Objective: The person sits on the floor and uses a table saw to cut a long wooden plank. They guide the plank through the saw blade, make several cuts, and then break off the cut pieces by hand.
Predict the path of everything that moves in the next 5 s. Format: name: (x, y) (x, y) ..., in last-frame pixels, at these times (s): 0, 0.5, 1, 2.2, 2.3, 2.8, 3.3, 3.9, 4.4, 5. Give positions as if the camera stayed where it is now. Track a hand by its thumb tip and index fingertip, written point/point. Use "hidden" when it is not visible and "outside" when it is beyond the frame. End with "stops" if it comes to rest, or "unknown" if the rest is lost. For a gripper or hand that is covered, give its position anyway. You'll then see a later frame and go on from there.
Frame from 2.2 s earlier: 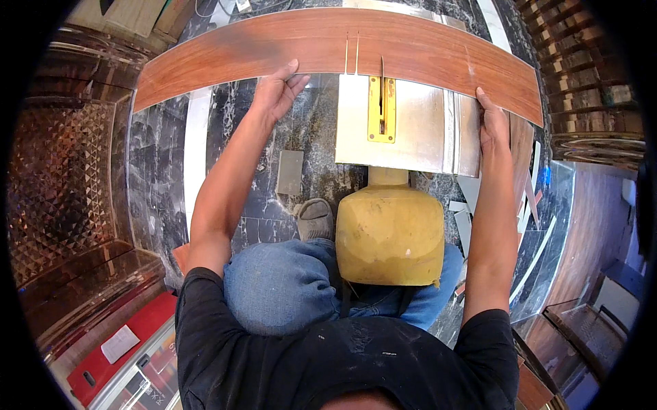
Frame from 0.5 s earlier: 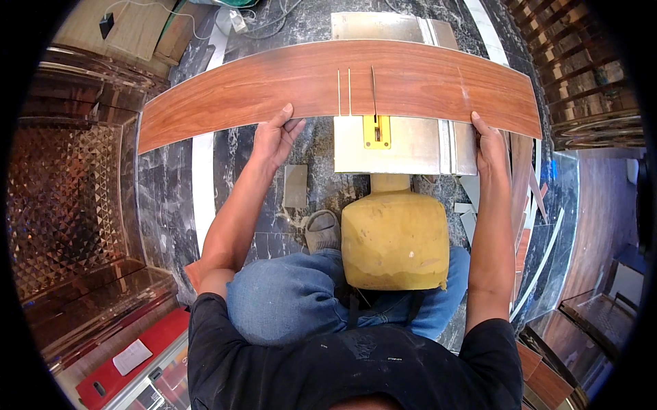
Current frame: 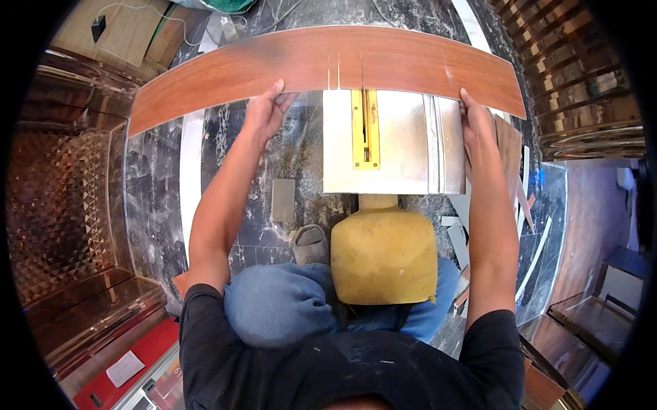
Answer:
long reddish-brown wooden plank: (322, 57) (320, 47) (319, 50) (313, 63) (314, 64) (314, 75) (315, 83) (316, 69) (316, 70) (316, 82)
left hand: (281, 83)/(279, 76) (270, 70)/(269, 64) (264, 73)/(262, 67) (263, 86)/(261, 79) (263, 88)/(262, 82) (262, 101)/(262, 95) (259, 113)/(260, 107) (259, 98)/(259, 92) (260, 101)/(261, 95) (259, 113)/(260, 109)
right hand: (460, 91)/(456, 94) (458, 81)/(456, 81) (456, 86)/(454, 85) (459, 101)/(458, 98) (460, 102)/(458, 99) (462, 113)/(459, 112) (462, 122)/(458, 120) (459, 105)/(454, 105) (459, 105)/(456, 105) (460, 118)/(456, 117)

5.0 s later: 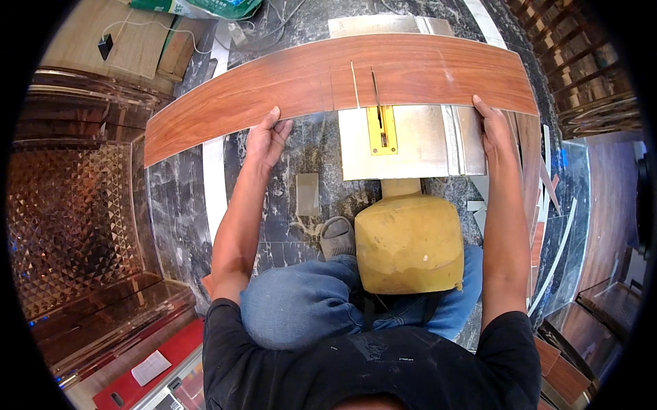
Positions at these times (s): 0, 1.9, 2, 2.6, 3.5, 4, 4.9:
long reddish-brown wooden plank: (327, 74) (319, 44) (320, 44) (318, 51) (320, 69) (320, 77) (321, 81)
left hand: (275, 110)/(276, 105) (267, 73)/(265, 68) (267, 73)/(265, 69) (266, 82)/(264, 76) (265, 104)/(265, 98) (265, 114)/(266, 108) (265, 118)/(265, 113)
right hand: (474, 97)/(470, 98) (464, 63)/(464, 63) (464, 64)/(464, 64) (465, 71)/(464, 71) (472, 92)/(469, 97) (474, 101)/(471, 103) (475, 105)/(470, 108)

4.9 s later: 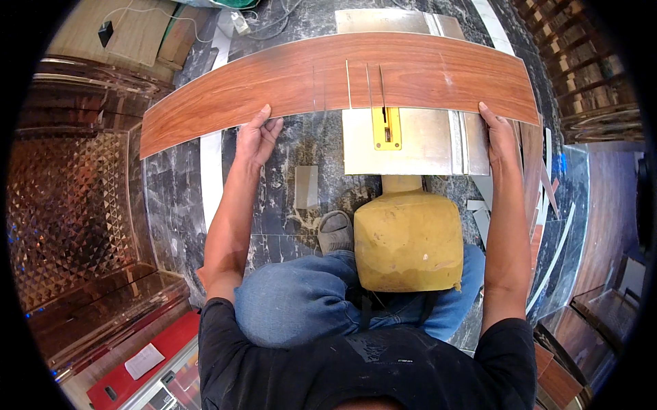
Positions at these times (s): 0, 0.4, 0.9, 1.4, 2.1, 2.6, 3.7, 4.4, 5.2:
long reddish-brown wooden plank: (325, 72) (327, 56) (321, 31) (320, 36) (318, 38) (317, 43) (318, 64) (319, 68) (316, 10)
left hand: (266, 108)/(266, 102) (266, 89)/(266, 84) (258, 60)/(257, 55) (252, 67)/(250, 61) (248, 70)/(248, 65) (247, 77)/(247, 70) (247, 101)/(247, 93) (246, 104)/(247, 96) (229, 67)/(225, 57)
right hand: (481, 105)/(476, 107) (478, 87)/(473, 88) (472, 56)/(472, 57) (468, 61)/(469, 67) (466, 64)/(469, 70) (466, 70)/(470, 75) (475, 97)/(472, 101) (475, 100)/(473, 105) (510, 49)/(509, 58)

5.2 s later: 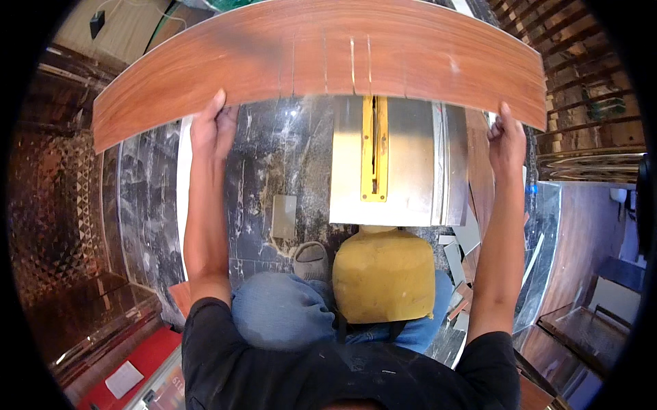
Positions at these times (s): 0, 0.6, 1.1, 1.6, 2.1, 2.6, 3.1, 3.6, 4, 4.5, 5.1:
long reddish-brown wooden plank: (323, 44) (479, 273) (500, 367) (471, 403) (468, 396) (469, 397) (471, 400) (465, 389) (466, 404) (461, 384) (457, 383)
left hand: (221, 93)/(217, 79) (263, 313)/(255, 250) outside outside/(479, 385) outside/(477, 378) outside/(480, 380) outside/(485, 395) outside/(476, 377) outside/(482, 378) outside/(487, 373) (472, 396)/(467, 355)
right hand: (506, 105)/(502, 113) (491, 339)/(507, 301) (503, 406)/(520, 373) outside/(479, 393) outside/(482, 384) outside/(479, 384) (472, 401)/(481, 376) outside/(462, 388) outside/(445, 409) (463, 394)/(461, 373) outside/(425, 396)

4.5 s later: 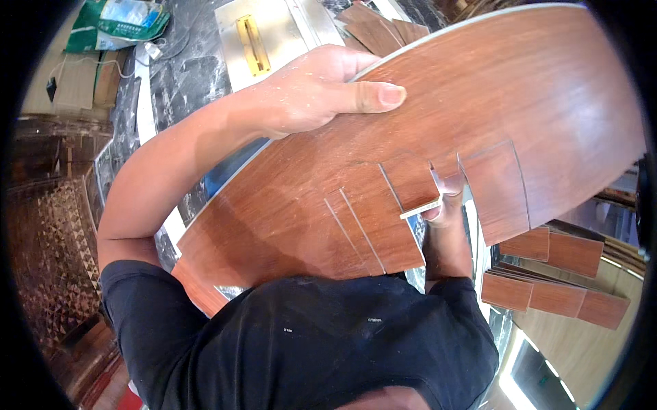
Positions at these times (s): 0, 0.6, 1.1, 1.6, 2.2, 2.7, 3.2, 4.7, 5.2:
long reddish-brown wooden plank: (398, 141) (388, 137) (363, 125) (361, 118) (372, 141) (371, 146) (391, 125) (357, 126) (345, 150)
left hand: (409, 99)/(400, 94) (394, 115)/(376, 104) (325, 156)/(323, 129) (329, 148)/(338, 125) (343, 162)/(334, 147) (334, 174)/(327, 150) (335, 160)/(331, 137) (405, 81)/(396, 70) (247, 319)/(254, 317)
right hand: (441, 188)/(421, 166) (392, 212)/(382, 200) (383, 203)/(373, 194) (389, 193)/(373, 182) (401, 235)/(377, 205) (347, 221)/(344, 212) (490, 209)/(440, 157) (531, 111)/(517, 91) (495, 131)/(480, 112)

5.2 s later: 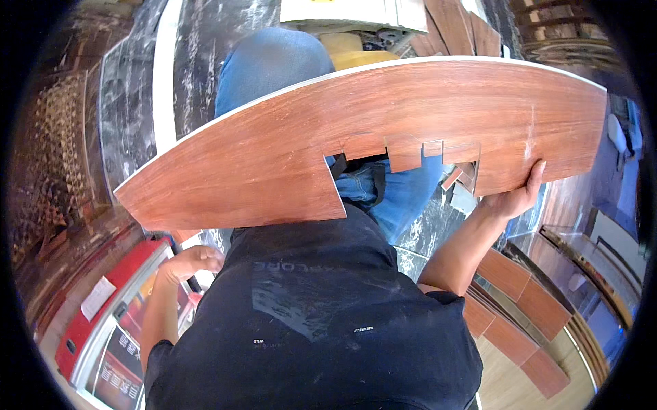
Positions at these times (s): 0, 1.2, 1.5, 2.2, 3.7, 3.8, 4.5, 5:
long reddish-brown wooden plank: (381, 113) outside outside outside outside stops
left hand: (216, 263)/(224, 262) outside unknown
right hand: (543, 167)/(534, 140) (537, 154)/(539, 152) (499, 82)/(499, 107) (422, 21)/(424, 36) (365, 23)/(380, 13) stops

